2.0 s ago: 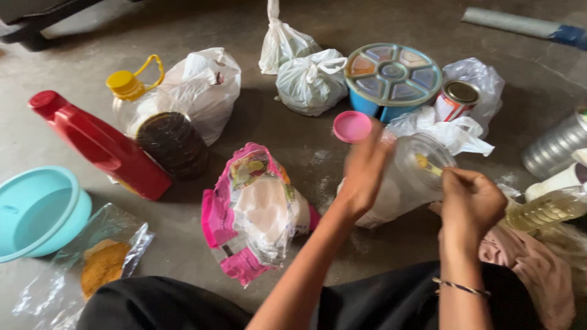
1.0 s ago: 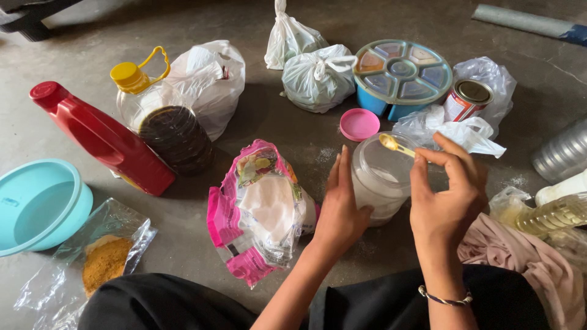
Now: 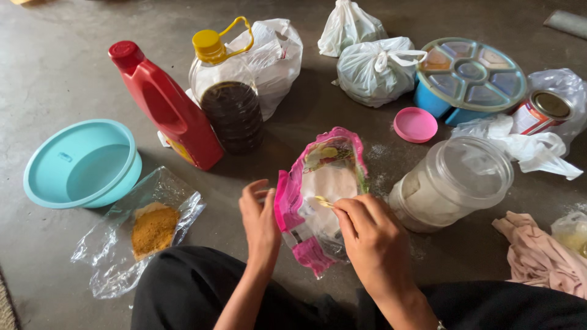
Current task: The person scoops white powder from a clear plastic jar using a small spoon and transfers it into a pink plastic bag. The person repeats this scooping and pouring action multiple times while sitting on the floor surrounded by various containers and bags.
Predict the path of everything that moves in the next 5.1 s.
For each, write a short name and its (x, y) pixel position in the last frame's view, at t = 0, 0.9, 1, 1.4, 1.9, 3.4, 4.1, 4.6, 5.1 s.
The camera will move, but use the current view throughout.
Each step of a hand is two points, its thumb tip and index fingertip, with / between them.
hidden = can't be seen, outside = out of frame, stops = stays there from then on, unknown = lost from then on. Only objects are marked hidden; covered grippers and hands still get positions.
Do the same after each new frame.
small yellow plastic spoon: (327, 204) (382, 194) (417, 178) (484, 168) (370, 211) (500, 155) (436, 157) (334, 194) (332, 199)
left hand: (271, 190)/(263, 182) (286, 199)/(288, 192) (285, 200)/(288, 193) (281, 197)/(288, 191) (284, 199)/(289, 191) (292, 207)/(301, 206) (285, 195)/(286, 183) (283, 190)/(284, 178) (256, 179)/(275, 163)
right hand: (336, 210)/(337, 203) (414, 201)/(405, 196) (462, 193)/(449, 182) (505, 180)/(511, 176) (400, 212)/(396, 203) (538, 177)/(529, 169) (470, 178)/(475, 162) (341, 203)/(344, 195) (346, 205)/(344, 199)

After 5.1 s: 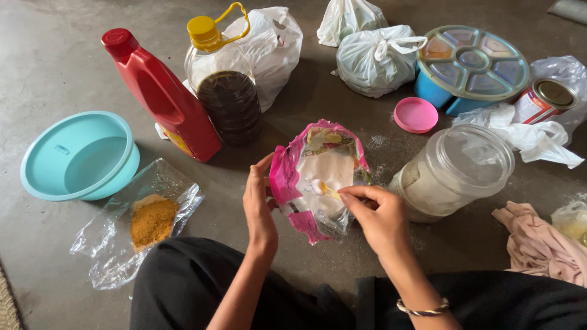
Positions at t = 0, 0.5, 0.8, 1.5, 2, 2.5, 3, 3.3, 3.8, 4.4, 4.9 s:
small yellow plastic spoon: (330, 192) (399, 170) (497, 151) (433, 163) (325, 200) (335, 201) (491, 144) (492, 152) (405, 161) (334, 214) (386, 182)
left hand: (253, 171)/(272, 155) (274, 189)/(260, 146) (241, 172)/(261, 158) (275, 182)/(283, 176) (281, 188)/(289, 182) (277, 184)/(290, 185) (278, 185)/(287, 179) (277, 184)/(287, 178) (280, 184)/(289, 177) (286, 183)/(294, 179) (283, 183)/(289, 171)
right hand: (344, 197)/(342, 191) (433, 186)/(424, 175) (515, 168)/(516, 162) (470, 176)/(470, 163) (339, 210)/(337, 201) (354, 205)/(350, 199) (520, 164)/(513, 155) (522, 168)/(522, 162) (440, 168)/(442, 157) (341, 208)/(342, 204) (425, 186)/(417, 176)

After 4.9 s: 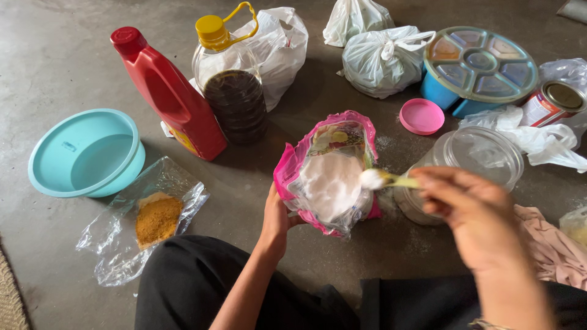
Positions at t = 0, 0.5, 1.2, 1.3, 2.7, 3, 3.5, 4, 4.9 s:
small yellow plastic spoon: (392, 181) (500, 161) (360, 188) (344, 195) (496, 155) (463, 148) (345, 189) (344, 206) (503, 161)
right hand: (432, 185)/(423, 176) (536, 169)/(540, 159) (391, 190)/(394, 178) (356, 197)/(354, 186) (529, 164)/(529, 160) (508, 155)/(511, 150) (364, 195)/(356, 184) (362, 203)/(361, 193) (531, 169)/(532, 162)

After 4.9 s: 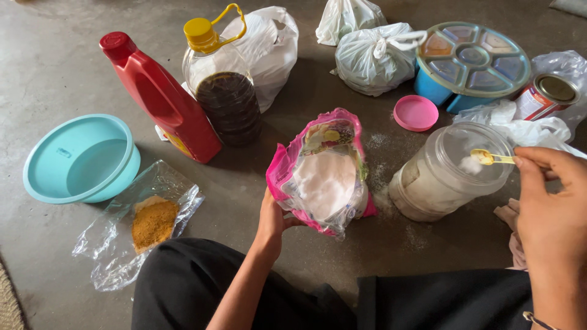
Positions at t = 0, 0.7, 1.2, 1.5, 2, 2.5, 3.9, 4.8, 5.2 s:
small yellow plastic spoon: (493, 158) (392, 163) (317, 175) (315, 196) (346, 189) (492, 152) (326, 203) (485, 151) (472, 155)
left hand: (280, 182)/(291, 175) (281, 181)/(290, 173) (282, 182)/(292, 175) (281, 181)/(300, 188) (280, 185)/(294, 182) stops
right hand: (521, 165)/(521, 158) (434, 168)/(436, 153) (335, 186)/(328, 173) (328, 194)/(325, 186) (380, 189)/(372, 182) (531, 154)/(530, 143) (342, 198)/(339, 191) (514, 162)/(513, 153) (517, 153)/(516, 144)

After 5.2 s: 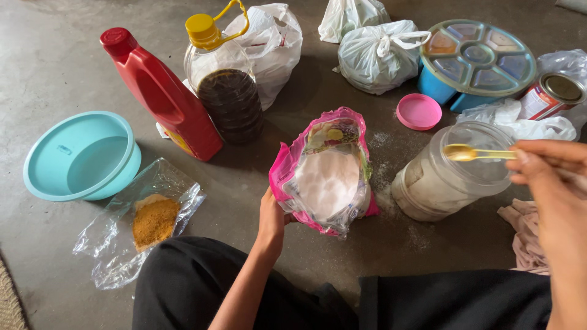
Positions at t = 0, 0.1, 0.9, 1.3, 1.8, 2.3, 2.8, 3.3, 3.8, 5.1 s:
small yellow plastic spoon: (477, 153) (435, 164) (319, 203) (339, 200) (484, 149) (492, 147) (446, 153) (338, 179) (330, 210) (500, 150)
right hand: (523, 152)/(523, 143) (484, 164)/(483, 153) (329, 201)/(329, 195) (363, 194)/(358, 187) (528, 161)/(523, 153) (519, 158)/(526, 151) (489, 156)/(494, 144) (355, 189)/(346, 178) (343, 206)/(339, 200) (526, 152)/(524, 146)

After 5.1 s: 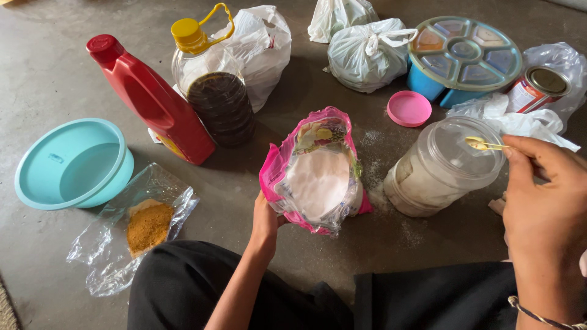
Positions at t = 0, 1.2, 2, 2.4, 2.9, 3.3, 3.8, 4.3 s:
small yellow plastic spoon: (486, 144) (315, 202) (477, 142) (481, 146) (329, 186) (313, 172) (310, 190) (385, 164)
left hand: (274, 184)/(287, 178) (281, 185)/(291, 178) (275, 185)/(288, 177) (276, 188)/(288, 179) (276, 188)/(287, 180) (280, 188)/(295, 197) (275, 187)/(292, 193) (275, 188)/(292, 188)
right hand: (511, 144)/(509, 139) (328, 201)/(324, 194) (517, 150)/(518, 141) (510, 149)/(510, 139) (354, 188)/(353, 174) (325, 181)/(323, 171) (338, 189)/(334, 184) (427, 170)/(418, 164)

